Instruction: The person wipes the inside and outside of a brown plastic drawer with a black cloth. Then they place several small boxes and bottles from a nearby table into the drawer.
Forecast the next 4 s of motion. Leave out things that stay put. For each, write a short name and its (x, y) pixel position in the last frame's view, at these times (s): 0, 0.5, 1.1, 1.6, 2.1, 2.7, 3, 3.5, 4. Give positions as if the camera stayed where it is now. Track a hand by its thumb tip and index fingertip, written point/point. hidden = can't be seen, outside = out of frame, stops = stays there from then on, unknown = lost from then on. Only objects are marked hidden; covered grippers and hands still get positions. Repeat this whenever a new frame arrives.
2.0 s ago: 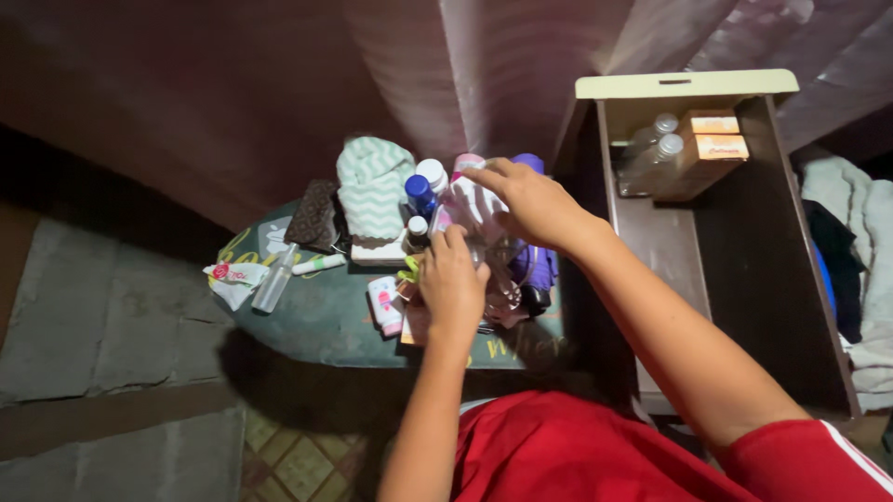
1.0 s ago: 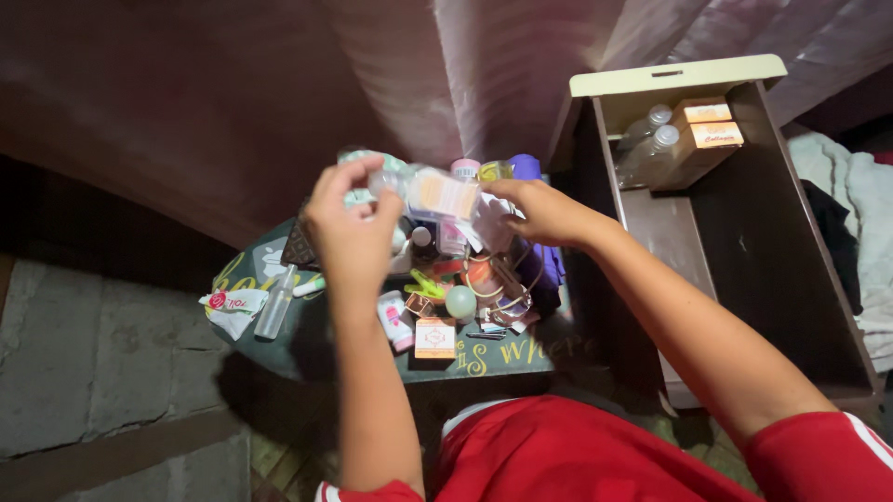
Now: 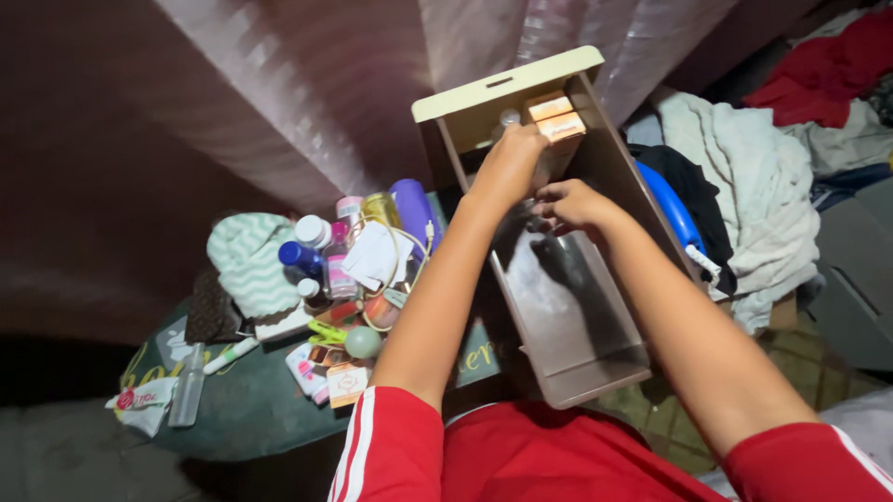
clear plastic bottle: (537, 170) (537, 170) (525, 176) (526, 176) (518, 173) stops
left hand: (530, 165)/(544, 151) (526, 163)/(534, 152) (504, 169)/(504, 163) (517, 196)/(511, 191) (513, 175)/(511, 165) (394, 238)/(394, 230) (337, 290)/(329, 277) (374, 356)/(359, 327) (370, 353)/(356, 325)
right hand: (537, 210)/(532, 203) (532, 215)/(526, 194) (530, 210)/(536, 193) (534, 207)/(529, 190) (529, 230)/(525, 225) (463, 225)/(463, 204) (405, 255)/(388, 231) (393, 292)/(371, 273) (392, 308)/(375, 280)

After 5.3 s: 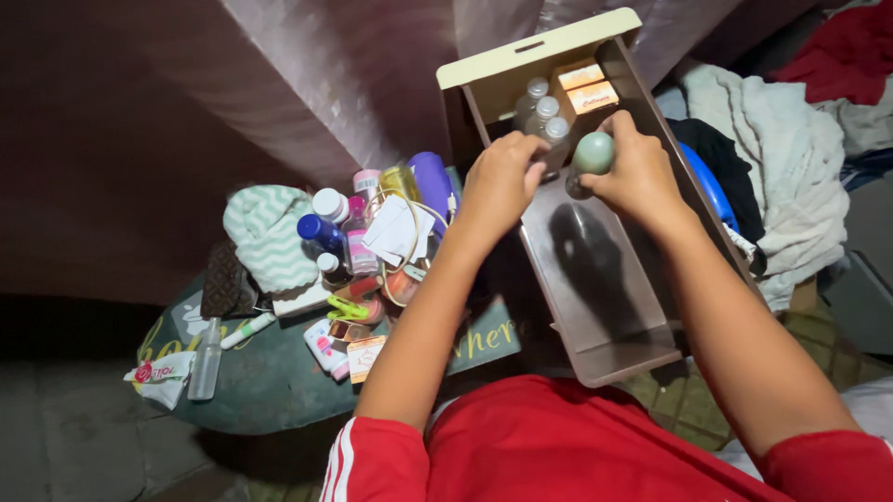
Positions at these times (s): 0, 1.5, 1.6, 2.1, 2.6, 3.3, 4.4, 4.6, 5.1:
dark blue bottle: (321, 233) (321, 233) (321, 233) (327, 230) (334, 230) (316, 220) (619, 158) (574, 176) (515, 120)
left hand: (544, 168)/(544, 149) (510, 194)/(514, 178) (453, 195)/(459, 179) (326, 233)/(310, 211) (360, 268)/(318, 225) (346, 257)/(313, 226) (564, 141)/(567, 139) (539, 100)/(550, 93) (500, 103)/(510, 88)
right hand: (580, 180)/(605, 134) (568, 138)/(592, 123) (532, 126)/(554, 116) (392, 196)/(397, 178) (343, 233)/(299, 217) (324, 219)/(295, 190) (629, 151)/(635, 116) (595, 162)/(595, 129) (517, 133)/(510, 105)

